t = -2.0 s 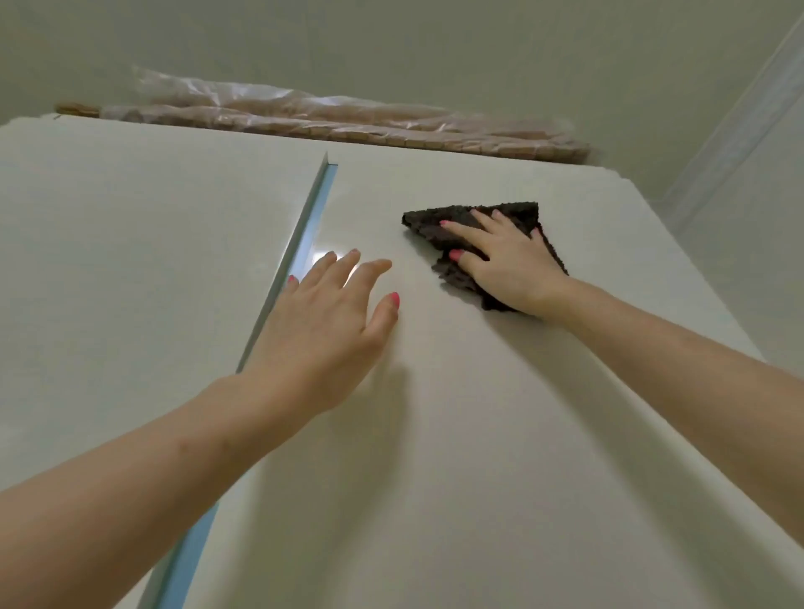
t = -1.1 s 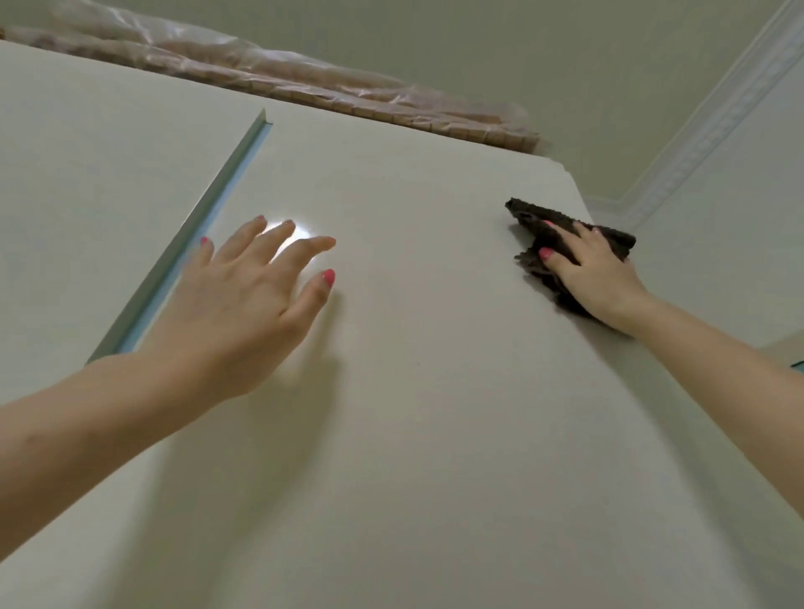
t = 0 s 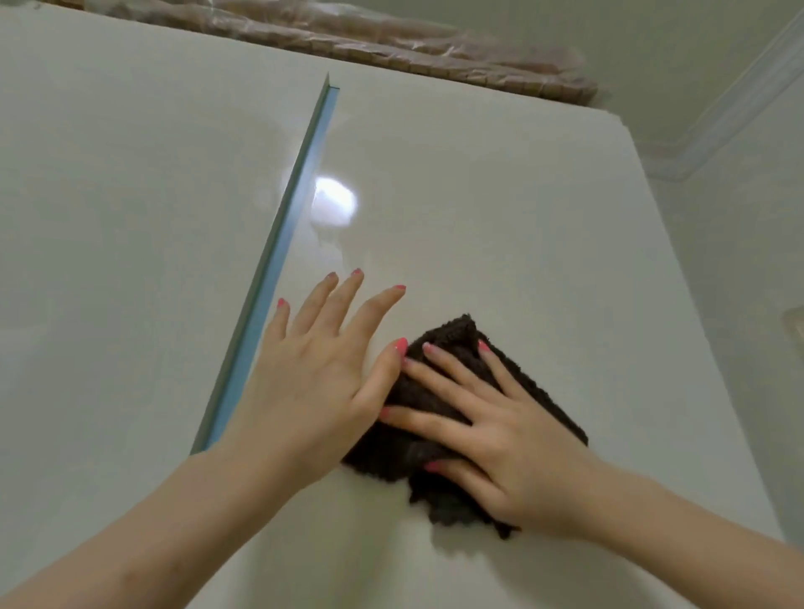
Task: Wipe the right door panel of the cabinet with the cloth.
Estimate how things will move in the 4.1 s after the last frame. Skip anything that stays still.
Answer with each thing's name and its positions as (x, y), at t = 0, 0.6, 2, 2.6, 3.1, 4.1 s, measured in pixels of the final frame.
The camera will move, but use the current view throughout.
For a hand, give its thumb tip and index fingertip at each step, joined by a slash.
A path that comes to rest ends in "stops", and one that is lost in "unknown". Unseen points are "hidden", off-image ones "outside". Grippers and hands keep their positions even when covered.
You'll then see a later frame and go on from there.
dark brown cloth: (462, 421) (313, 356) (522, 485) (710, 555) (679, 410) outside
left hand: (400, 337)/(405, 269) (227, 329)/(267, 252) (354, 446)/(351, 346) (510, 543)/(460, 417) outside/(397, 464) outside/(290, 493)
right hand: (423, 457)/(381, 404) (239, 374)/(220, 320) (514, 512)/(476, 446) (680, 582)/(642, 489) (637, 423)/(622, 359) outside

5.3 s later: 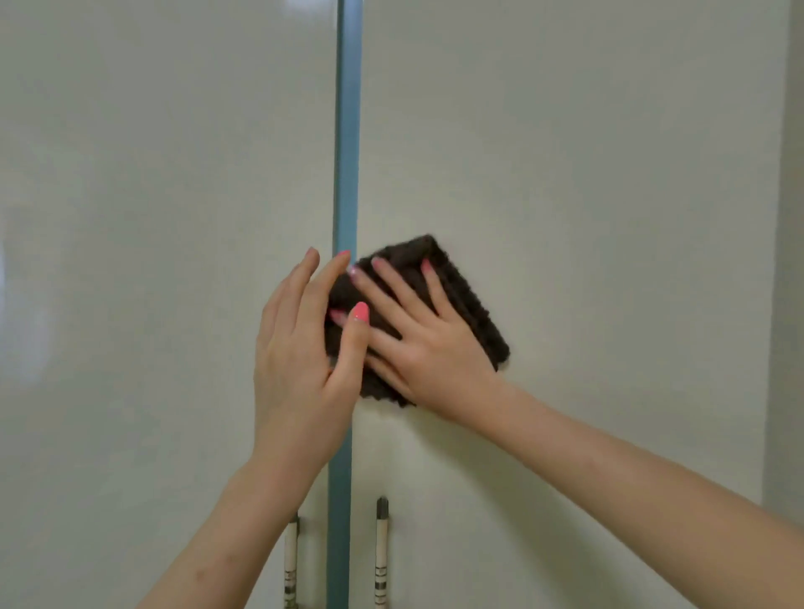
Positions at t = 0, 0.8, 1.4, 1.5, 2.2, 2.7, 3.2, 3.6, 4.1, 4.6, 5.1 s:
dark brown cloth: (412, 320) (540, 463) (693, 384) (698, 478) (692, 533) (633, 379) (515, 537) (458, 541) (530, 485) outside (722, 452)
left hand: (358, 308)/(345, 251) (467, 390)/(451, 335) (549, 416)/(528, 363) (560, 424)/(536, 369) (540, 491)/(511, 434) (511, 548)/(475, 486) (420, 549)/(391, 487) (373, 603)/(348, 525) outside/(380, 557) (561, 600)/(517, 532) (571, 582)/(525, 520)
right hand: (363, 336)/(343, 295) (509, 483)/(477, 459) (654, 393)/(647, 349) (659, 489)/(645, 447) (650, 544)/(634, 506) (586, 370)/(589, 327) (484, 554)/(451, 518) (415, 556)/(409, 502) (519, 503)/(491, 466) outside (681, 462)/(690, 411)

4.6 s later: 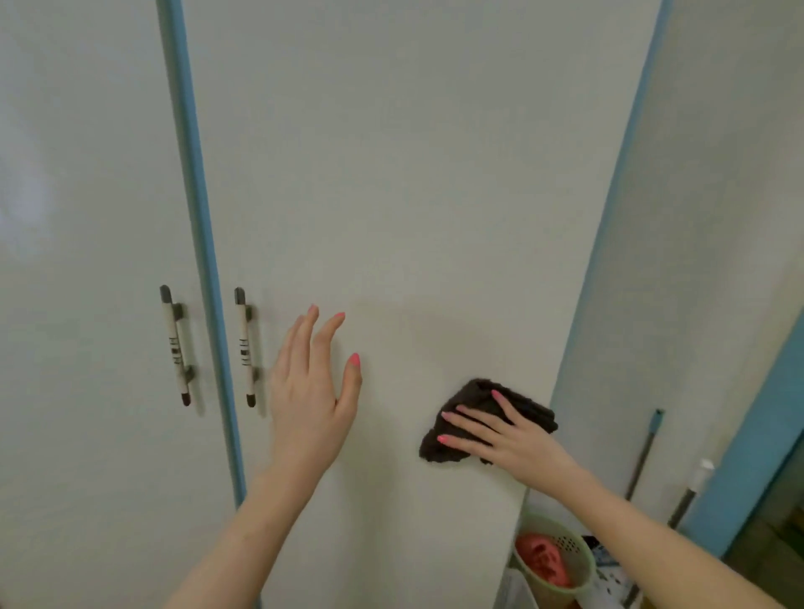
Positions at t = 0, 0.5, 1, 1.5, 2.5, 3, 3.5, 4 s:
dark brown cloth: (485, 421) (545, 273) (498, 322) (450, 440) (488, 389) (350, 468) (282, 464) (396, 479)
left hand: (354, 353)/(340, 315) (371, 347)/(353, 310) (367, 354)/(354, 312) (354, 380)/(342, 329) (313, 497)/(298, 458) (295, 520)/(279, 475) (297, 530)/(283, 484) (328, 531)/(319, 485)
right hand: (491, 430)/(444, 424) (513, 283)/(525, 237) (484, 323)/(476, 286) (428, 444)/(413, 417) (460, 380)/(480, 348) (331, 481)/(306, 462) (268, 485)/(234, 468) (374, 482)/(351, 469)

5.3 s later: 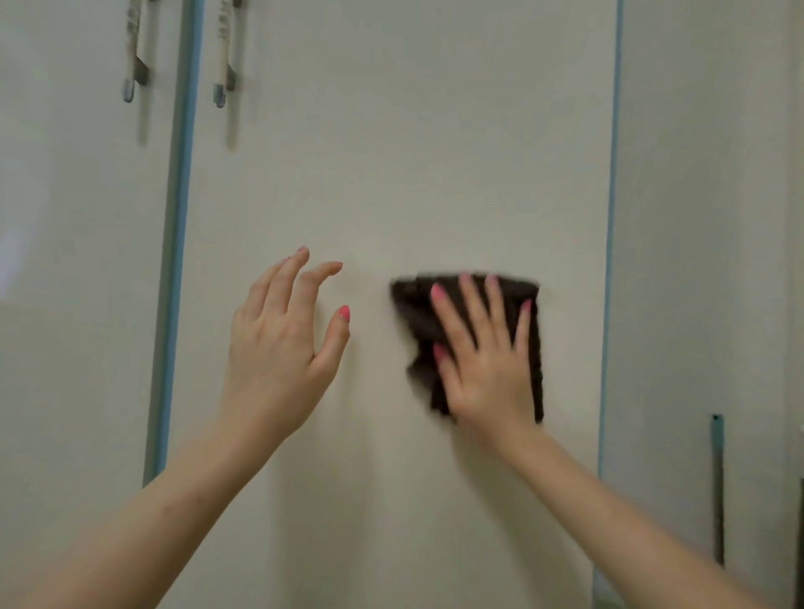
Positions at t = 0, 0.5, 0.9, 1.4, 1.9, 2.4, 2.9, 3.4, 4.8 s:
dark brown cloth: (474, 342) (407, 249) (330, 421) (247, 379) (296, 315) (338, 470) outside (530, 441) (462, 508)
left hand: (343, 308)/(334, 266) (280, 334)/(278, 284) (246, 368)/(242, 321) (181, 395)/(174, 340) (166, 392)/(165, 336) (223, 442)/(220, 389) (290, 466)/(283, 415) (355, 457)/(346, 405) (333, 540)/(318, 474)
right hand: (439, 343)/(443, 286) (380, 242)/(374, 192) (292, 446)/(248, 396) (195, 404)/(164, 353) (261, 326)/(239, 276) (332, 478)/(276, 468) outside (525, 446)/(498, 408) (424, 513)/(420, 463)

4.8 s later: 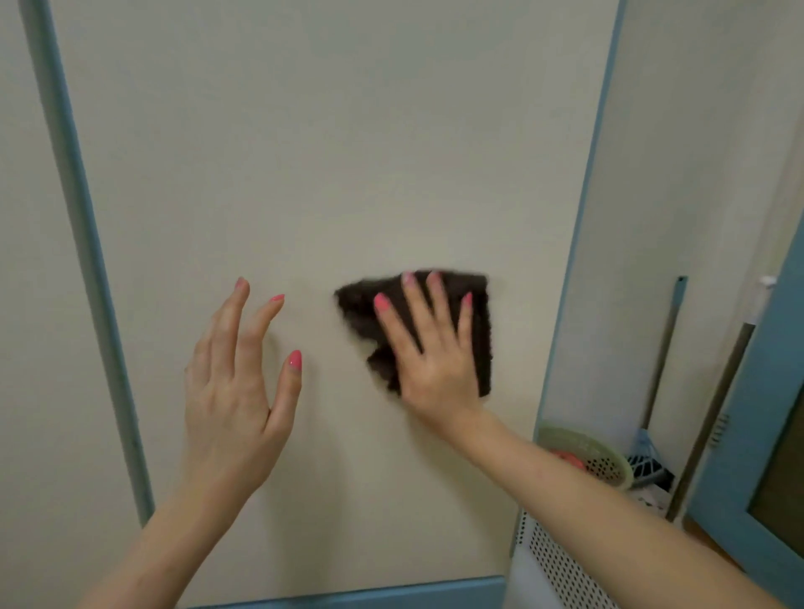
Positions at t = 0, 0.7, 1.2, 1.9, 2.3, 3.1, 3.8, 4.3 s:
dark brown cloth: (425, 329) (254, 364) (313, 509) (373, 553) (427, 403) (509, 301) outside outside
left hand: (292, 351)/(274, 296) (208, 390)/(183, 338) (187, 446)/(170, 401) (196, 457)/(178, 409) (286, 447)/(286, 413) (327, 381)/(336, 355) outside outside
right hand: (387, 334)/(383, 291) (212, 372)/(187, 334) (297, 524)/(271, 521) (356, 563)/(336, 563) (397, 411)/(379, 389) (494, 311)/(462, 300) outside outside

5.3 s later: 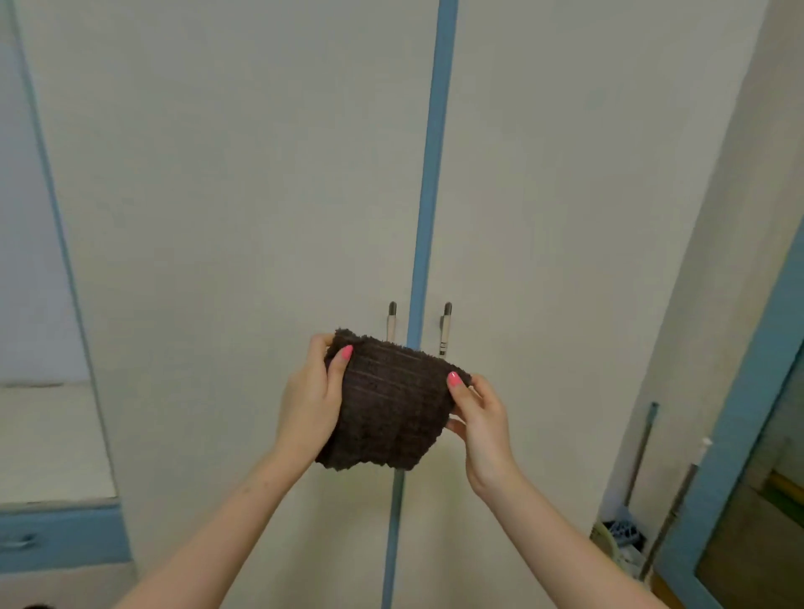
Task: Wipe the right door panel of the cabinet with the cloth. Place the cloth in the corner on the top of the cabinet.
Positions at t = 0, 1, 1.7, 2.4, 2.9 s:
dark brown cloth: (387, 402) (81, 469) (12, 436) (102, 465) (118, 467)
left hand: (344, 343)/(347, 339) (128, 415)/(133, 405) (18, 399)/(16, 400) (109, 418)/(104, 423) (114, 448)/(120, 469)
right hand: (449, 377)/(438, 380) (110, 419)/(155, 406) (67, 429)/(68, 418) (151, 434)/(150, 436) (124, 464)/(135, 454)

